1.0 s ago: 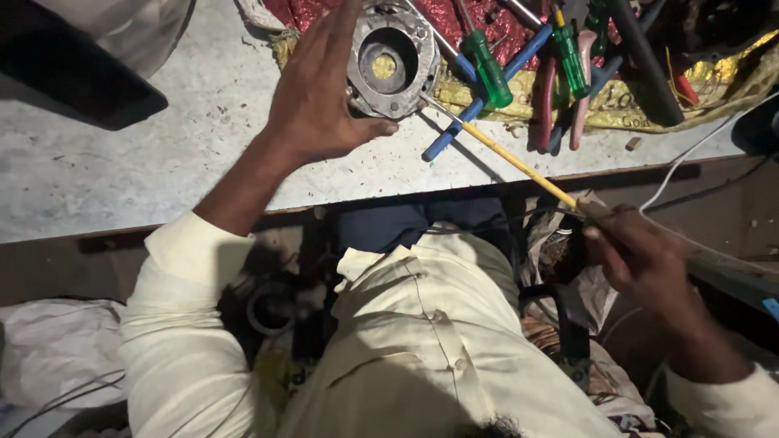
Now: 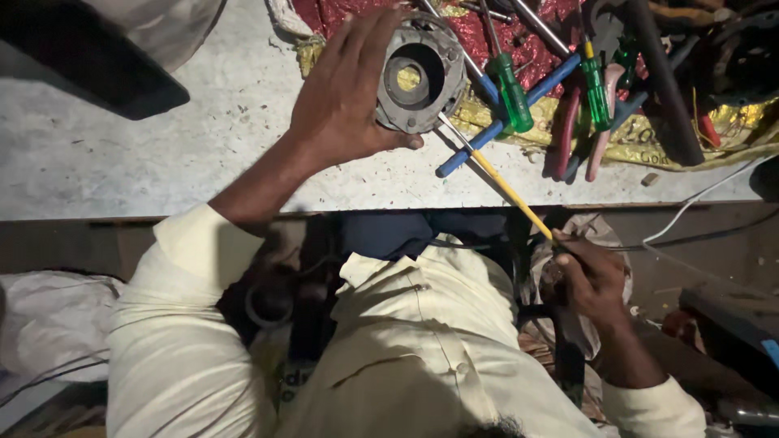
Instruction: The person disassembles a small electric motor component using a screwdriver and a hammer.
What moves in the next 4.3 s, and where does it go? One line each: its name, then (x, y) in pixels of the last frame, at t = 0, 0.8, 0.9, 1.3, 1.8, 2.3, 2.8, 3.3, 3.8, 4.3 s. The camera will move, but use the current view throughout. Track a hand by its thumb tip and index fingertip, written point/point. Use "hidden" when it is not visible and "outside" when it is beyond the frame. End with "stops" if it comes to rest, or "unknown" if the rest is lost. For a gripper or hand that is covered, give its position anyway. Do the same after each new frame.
round grey metal motor housing: (417, 74) (406, 72) (406, 75) (421, 75) (420, 66) (422, 64) (416, 52) (404, 58) (405, 66) (404, 66)
long yellow-shafted screwdriver: (514, 198) (586, 172) (567, 189) (527, 215) (534, 202) (554, 211) (561, 202) (540, 199) (511, 200) (498, 191)
left hand: (417, 146)/(394, 10) (407, 156)/(366, 21) (404, 157)/(363, 35) (406, 140)/(421, 9) (419, 146)/outside (416, 121)/outside (418, 111)/outside (418, 115)/outside (417, 115)/outside (412, 116)/outside
right hand: (561, 253)/(561, 237) (636, 271)/(635, 246) (627, 274)/(625, 251) (593, 290)/(576, 255) (594, 289)/(582, 248) (623, 325)/(605, 254) (644, 298)/(627, 256) (611, 288)/(587, 239) (562, 266)/(558, 247) (548, 251)/(546, 238)

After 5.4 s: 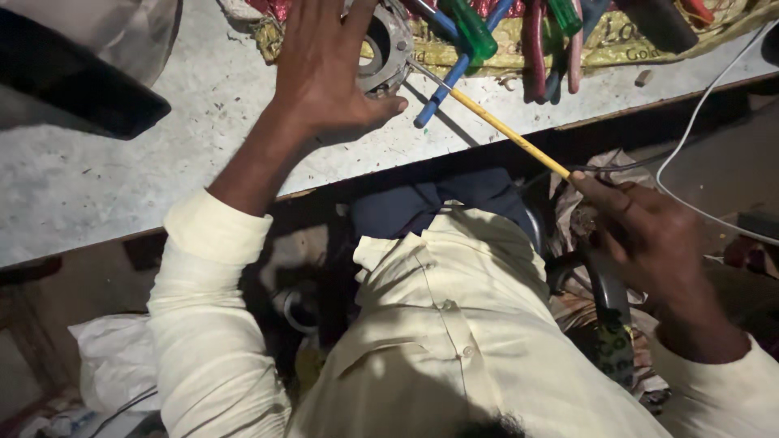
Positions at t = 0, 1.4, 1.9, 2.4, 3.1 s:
round grey metal motor housing: (369, 47) hidden hidden hidden (364, 32)
long yellow-shafted screwdriver: (529, 148) (545, 153) (534, 148) (498, 150) (545, 137)
right hand: (602, 228)/(582, 177) (624, 237)/(600, 198) (604, 232)/(582, 193) (545, 202)/(536, 175) (597, 207)/(586, 165)

